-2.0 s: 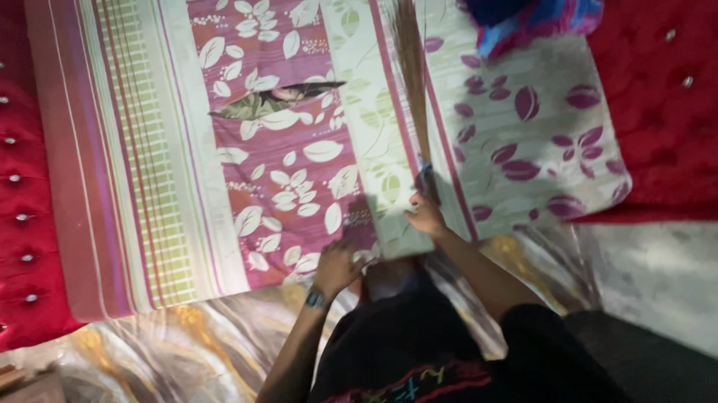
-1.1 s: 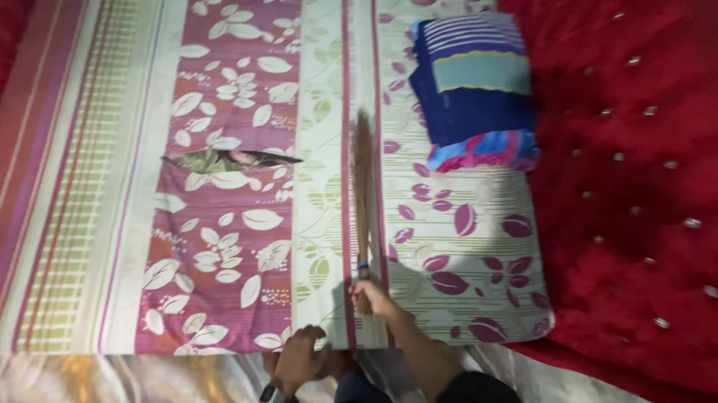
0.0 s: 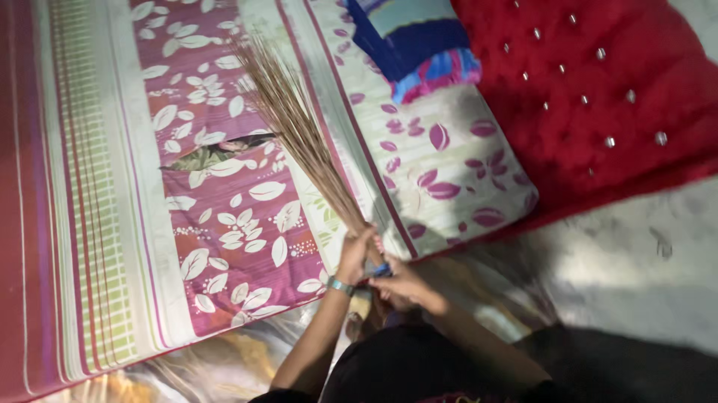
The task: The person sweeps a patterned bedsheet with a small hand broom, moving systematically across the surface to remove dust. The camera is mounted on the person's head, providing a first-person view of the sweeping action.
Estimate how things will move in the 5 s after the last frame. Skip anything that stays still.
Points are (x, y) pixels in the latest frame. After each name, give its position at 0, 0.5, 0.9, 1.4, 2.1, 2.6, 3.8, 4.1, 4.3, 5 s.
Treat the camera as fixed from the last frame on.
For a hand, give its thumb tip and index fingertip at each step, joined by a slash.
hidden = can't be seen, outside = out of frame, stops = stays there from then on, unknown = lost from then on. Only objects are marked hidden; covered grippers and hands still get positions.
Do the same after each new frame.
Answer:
brown stick hand broom with blue binding: (326, 179) (353, 170) (324, 181) (438, 180) (452, 178) (338, 212) (434, 174) (306, 282) (325, 210) (291, 285)
left hand: (375, 229)/(372, 229) (354, 258)/(352, 248) (360, 219)/(358, 217) (387, 248)/(374, 216) (382, 246)/(371, 218) (380, 250)/(369, 220) (377, 249)/(365, 224) (374, 257)/(363, 229) (368, 256)/(353, 230) (354, 267)/(336, 245)
right hand: (373, 280)/(374, 261) (364, 261)/(370, 237) (366, 265)/(369, 251) (436, 244)/(444, 225) (436, 239)/(445, 228) (402, 261)/(400, 253) (427, 235)/(432, 218) (385, 277)/(379, 271) (391, 252)/(386, 243) (363, 284)/(355, 276)

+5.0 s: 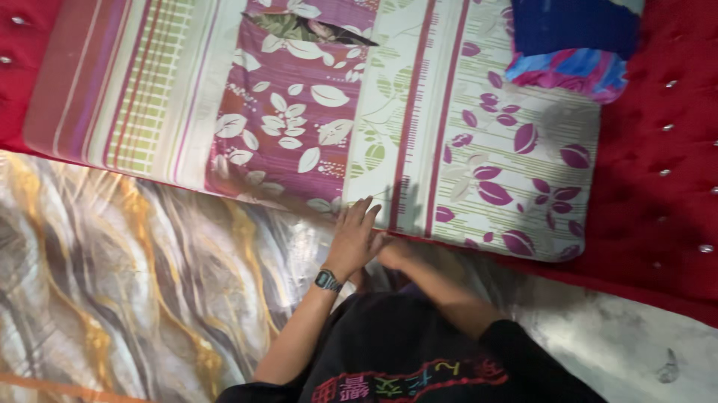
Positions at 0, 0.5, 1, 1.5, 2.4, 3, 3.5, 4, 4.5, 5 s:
brown stick hand broom with blue binding: (303, 210) (346, 173) (345, 150) (457, 96) (449, 119) (421, 110) (305, 223) (437, 98) (292, 195) (445, 99)
left hand: (382, 235)/(378, 205) (365, 232)/(354, 203) (378, 221)/(365, 195) (405, 218)/(391, 192) (385, 214)/(374, 187) (378, 214)/(367, 186) (354, 223)/(339, 197) (348, 224)/(331, 201) (348, 218)/(330, 195) (346, 218)/(329, 196)
right hand: (368, 247)/(365, 235) (395, 241)/(388, 225) (410, 213)/(410, 195) (450, 164)/(455, 147) (440, 195)/(447, 178) (435, 186)/(442, 165) (388, 237)/(373, 225) (421, 167)/(430, 150) (371, 219)/(361, 208) (413, 164)/(424, 153)

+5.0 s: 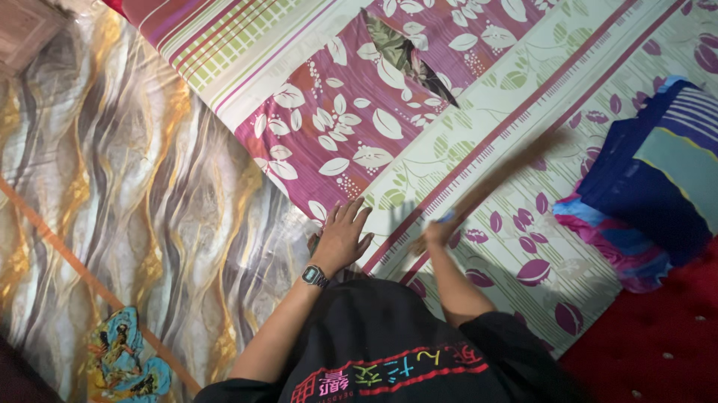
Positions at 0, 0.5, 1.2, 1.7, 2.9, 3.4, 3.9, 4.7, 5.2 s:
brown stick hand broom with blue binding: (495, 179) (356, 153) (319, 146) (508, 196) (536, 176) (368, 121) (541, 169) (451, 104) (326, 120)
left hand: (371, 236)/(368, 209) (372, 237)/(371, 208) (362, 230)/(363, 200) (354, 228)/(355, 200) (398, 216)/(404, 187) (415, 208)/(424, 180) (398, 206)/(404, 178) (372, 198)/(372, 169) (368, 191)/(367, 161)
right hand: (436, 216)/(450, 211) (389, 229)/(392, 225) (363, 224)/(370, 204) (446, 211)/(464, 215) (473, 194)/(486, 195) (400, 206)/(401, 181) (480, 179)/(495, 183) (431, 165)/(448, 148) (368, 201)/(371, 184)

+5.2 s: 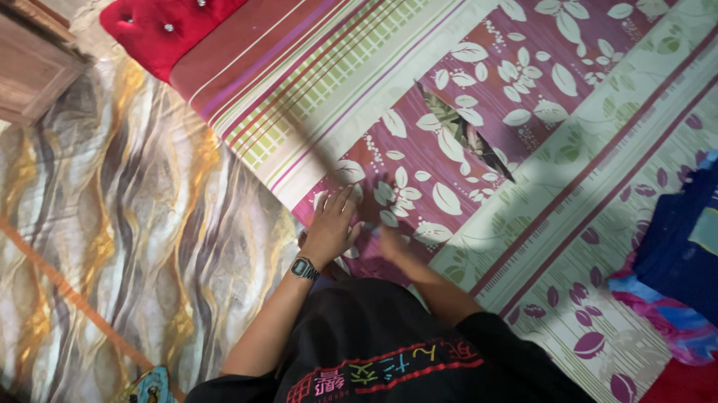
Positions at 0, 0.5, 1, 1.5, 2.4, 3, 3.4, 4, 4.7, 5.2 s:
brown stick hand broom with blue binding: (331, 168) (484, 150) (295, 203) (498, 165) (494, 153) (285, 186) (488, 148) (248, 213) (315, 115) (337, 88)
left hand: (361, 226)/(357, 198) (363, 226)/(359, 197) (363, 226)/(367, 196) (376, 214)/(387, 194) (362, 224)/(363, 196) (347, 227)/(348, 197) (344, 228)/(341, 198) (315, 236)/(311, 209) (275, 227)/(277, 201) (231, 228)/(231, 202)
right hand: (374, 241)/(377, 225) (450, 193)/(467, 180) (371, 251)/(367, 230) (442, 196)/(466, 197) (440, 191)/(454, 187) (360, 236)/(359, 223) (427, 185)/(439, 178) (327, 254)/(322, 246) (327, 191)/(334, 173) (327, 164)/(332, 154)

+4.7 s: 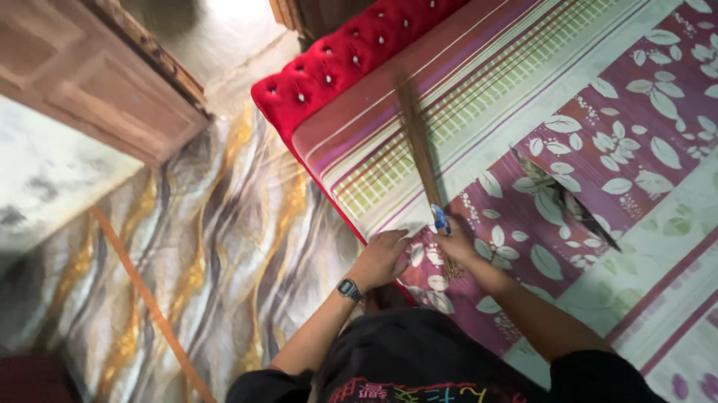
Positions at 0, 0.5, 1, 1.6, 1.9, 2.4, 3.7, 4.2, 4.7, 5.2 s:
brown stick hand broom with blue binding: (425, 168) (453, 144) (524, 162) (312, 240) (492, 149) (307, 235) (447, 145) (315, 220) (363, 107) (290, 165)
left hand: (405, 260)/(409, 237) (365, 259)/(367, 235) (381, 247)/(380, 224) (382, 244)/(381, 220) (375, 244)/(372, 220) (365, 241)/(363, 217) (346, 241)/(340, 220) (336, 242)/(327, 219) (319, 244)/(310, 223) (313, 239)/(302, 217)
right hand: (432, 236)/(437, 220) (439, 210)/(442, 202) (477, 199)/(489, 195) (390, 262)/(384, 254) (459, 209)/(464, 198) (387, 261)/(377, 250) (437, 201)/(452, 200) (397, 254)/(389, 241) (370, 162)/(372, 148) (347, 196)/(326, 176)

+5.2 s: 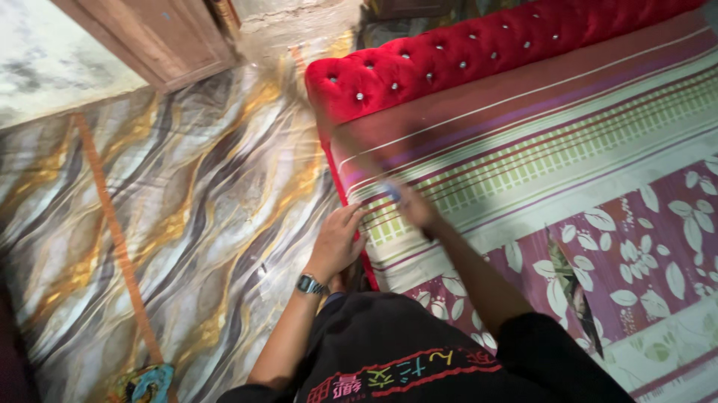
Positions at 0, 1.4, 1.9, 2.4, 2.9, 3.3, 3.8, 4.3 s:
brown stick hand broom with blue binding: (359, 153) (328, 168) (335, 136) (344, 140) (349, 199) (338, 140) (345, 146) (355, 196)
left hand: (366, 236)/(364, 212) (355, 241)/(350, 216) (357, 243)/(354, 220) (344, 239)/(340, 224) (341, 228)/(336, 210) (337, 229)/(332, 212) (346, 229)/(342, 213) (345, 229)/(341, 213)
right hand: (401, 204)/(390, 177) (355, 213)/(348, 199) (360, 196)/(361, 167) (360, 189)/(360, 189) (360, 230)/(362, 235) (363, 207)/(361, 186) (360, 204)/(368, 188) (367, 220)/(368, 226)

